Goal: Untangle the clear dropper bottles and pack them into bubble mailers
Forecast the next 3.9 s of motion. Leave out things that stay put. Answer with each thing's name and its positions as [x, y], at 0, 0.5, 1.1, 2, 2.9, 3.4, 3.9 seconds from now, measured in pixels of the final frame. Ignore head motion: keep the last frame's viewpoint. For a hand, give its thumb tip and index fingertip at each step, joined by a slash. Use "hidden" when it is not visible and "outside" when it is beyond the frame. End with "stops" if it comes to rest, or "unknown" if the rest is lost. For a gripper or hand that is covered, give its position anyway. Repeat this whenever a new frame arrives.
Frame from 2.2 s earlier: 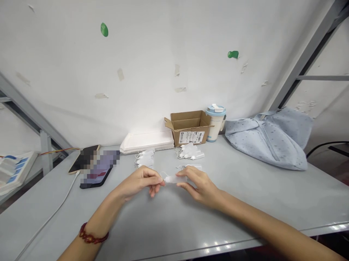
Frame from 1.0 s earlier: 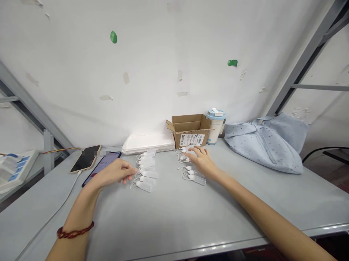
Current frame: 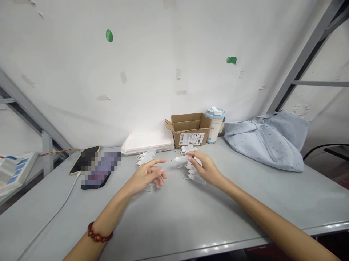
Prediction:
clear dropper bottle with white cap: [181, 161] [182, 165] [180, 168] [180, 171] [180, 175] [182, 170] [180, 171]
left hand: [166, 169]/[167, 163] [171, 177]/[170, 179] [170, 171]/[169, 178] [170, 175]/[168, 181] [172, 180]/[170, 186] [168, 172]/[168, 181] [170, 176]/[166, 184]
right hand: [190, 158]/[185, 156] [189, 159]/[185, 163] [188, 161]/[184, 166] [187, 164]/[185, 171] [186, 169]/[183, 175] [188, 165]/[183, 170] [187, 164]/[183, 170]

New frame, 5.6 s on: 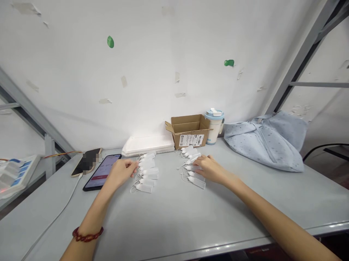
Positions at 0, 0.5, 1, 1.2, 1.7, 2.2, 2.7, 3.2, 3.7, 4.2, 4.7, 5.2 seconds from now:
clear dropper bottle with white cap: [193, 168] [183, 167] [182, 169] [181, 170] [181, 170] [180, 170] [180, 173] [180, 176] [180, 175] [180, 172] [159, 155] [149, 156]
left hand: [142, 162]/[137, 171] [168, 172]/[169, 170] [170, 173]/[168, 179] [171, 176]/[171, 179] [169, 173]/[169, 180] [169, 173]/[169, 180] [171, 175]/[170, 182] [172, 178]/[172, 182] [171, 179]/[172, 184] [170, 177]/[171, 180] [149, 160]/[148, 165] [142, 157]/[141, 160]
right hand: [196, 170]/[195, 169] [188, 163]/[185, 163] [187, 165]/[184, 168] [186, 166]/[183, 169] [186, 166]/[183, 169] [186, 166]/[183, 169] [184, 169]/[185, 177] [183, 172]/[184, 180] [183, 173]/[180, 174] [184, 170]/[181, 170] [185, 174]/[185, 171] [196, 183]/[199, 177]

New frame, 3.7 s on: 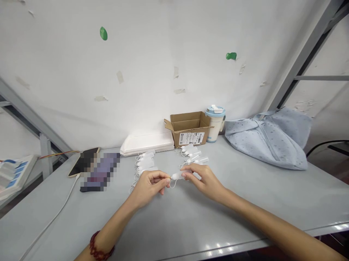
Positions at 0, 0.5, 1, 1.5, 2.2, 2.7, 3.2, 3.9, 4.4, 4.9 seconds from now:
clear dropper bottle with white cap: [179, 175] [180, 172] [157, 155] [148, 155] stops
clear dropper bottle with white cap: [196, 181] [196, 181] [196, 181] [196, 181] [187, 172] [182, 175] [183, 176] [183, 179] [181, 180] [181, 181]
left hand: [171, 179]/[172, 184] [169, 178]/[171, 180] [147, 160]/[147, 165] [141, 156]/[140, 159] [156, 162]/[157, 163] [170, 173]/[170, 179] [170, 172]/[169, 182] [172, 174]/[170, 184] [174, 178]/[171, 188] [174, 179]/[171, 190]
right hand: [183, 173]/[180, 174] [184, 171]/[180, 170] [185, 173]/[185, 170] [196, 183]/[199, 176] [188, 175]/[188, 173] [183, 179]/[183, 174] [182, 180]/[183, 176] [182, 182]/[183, 179] [182, 184]/[182, 181] [182, 186]/[180, 184]

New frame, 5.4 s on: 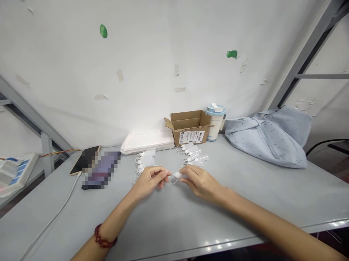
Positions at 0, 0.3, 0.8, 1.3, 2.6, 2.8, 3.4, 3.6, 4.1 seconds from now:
clear dropper bottle with white cap: [182, 175] [181, 177] [180, 178] [148, 161] [150, 163] stops
clear dropper bottle with white cap: [195, 164] [195, 164] [195, 164] [194, 164] [183, 176] [182, 177] [181, 181] [181, 184] [179, 185]
left hand: [170, 171]/[170, 181] [174, 177]/[171, 184] [172, 177]/[170, 184] [140, 160]/[136, 168] [171, 180]/[169, 186] [172, 179]/[171, 186] [173, 180]/[172, 188] [174, 183]/[173, 191] [175, 185]/[174, 194]
right hand: [182, 179]/[180, 176] [182, 180]/[180, 178] [181, 182]/[178, 179] [193, 165]/[188, 163] [182, 179]/[178, 175] [181, 181]/[177, 176] [180, 183]/[177, 182] [181, 185]/[178, 185] [182, 186]/[178, 189]

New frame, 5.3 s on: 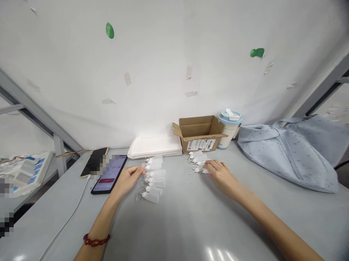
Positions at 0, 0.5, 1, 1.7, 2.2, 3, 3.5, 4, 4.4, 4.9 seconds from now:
clear dropper bottle with white cap: [202, 169] [202, 170] [200, 169] [191, 183] [190, 187] [191, 190] [194, 190] [193, 192] [191, 191] [190, 195]
left hand: [146, 165]/[144, 177] [144, 164]/[141, 176] [157, 170]/[157, 174] [178, 190]/[180, 195] [179, 189]/[179, 196] [182, 192]/[181, 203] [183, 194]/[183, 204] [184, 194]/[181, 206] [183, 194]/[181, 205] [187, 199]/[182, 213]
right hand: [210, 172]/[203, 169] [207, 172]/[199, 169] [201, 171]/[197, 171] [193, 189]/[188, 185] [193, 192]/[188, 188] [195, 196]/[188, 192] [198, 195]/[191, 191] [196, 198]/[190, 193] [194, 198]/[188, 194] [194, 201]/[188, 199]

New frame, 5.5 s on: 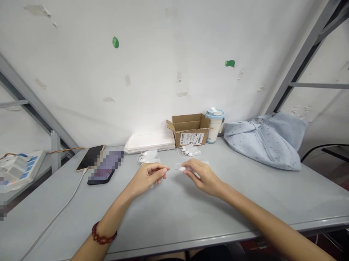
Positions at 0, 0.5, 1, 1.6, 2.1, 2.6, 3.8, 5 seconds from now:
clear dropper bottle with white cap: [185, 169] [165, 168] [152, 172] [152, 172] hidden hidden hidden hidden
clear dropper bottle with white cap: [203, 163] [203, 163] [201, 164] [201, 166] [183, 176] [184, 175] [183, 178] [181, 185]
left hand: [168, 170]/[170, 172] [153, 167]/[152, 171] [145, 170]/[142, 176] [140, 160]/[133, 174] [170, 174]/[174, 172] [168, 175]/[172, 180] [172, 179]/[174, 189] [173, 186]/[173, 199]
right hand: [185, 172]/[181, 169] [184, 173]/[180, 168] [202, 168]/[198, 164] [201, 167]/[200, 168] [182, 180]/[179, 180] [184, 178]/[181, 178] [182, 181]/[178, 181] [178, 185]/[177, 191]

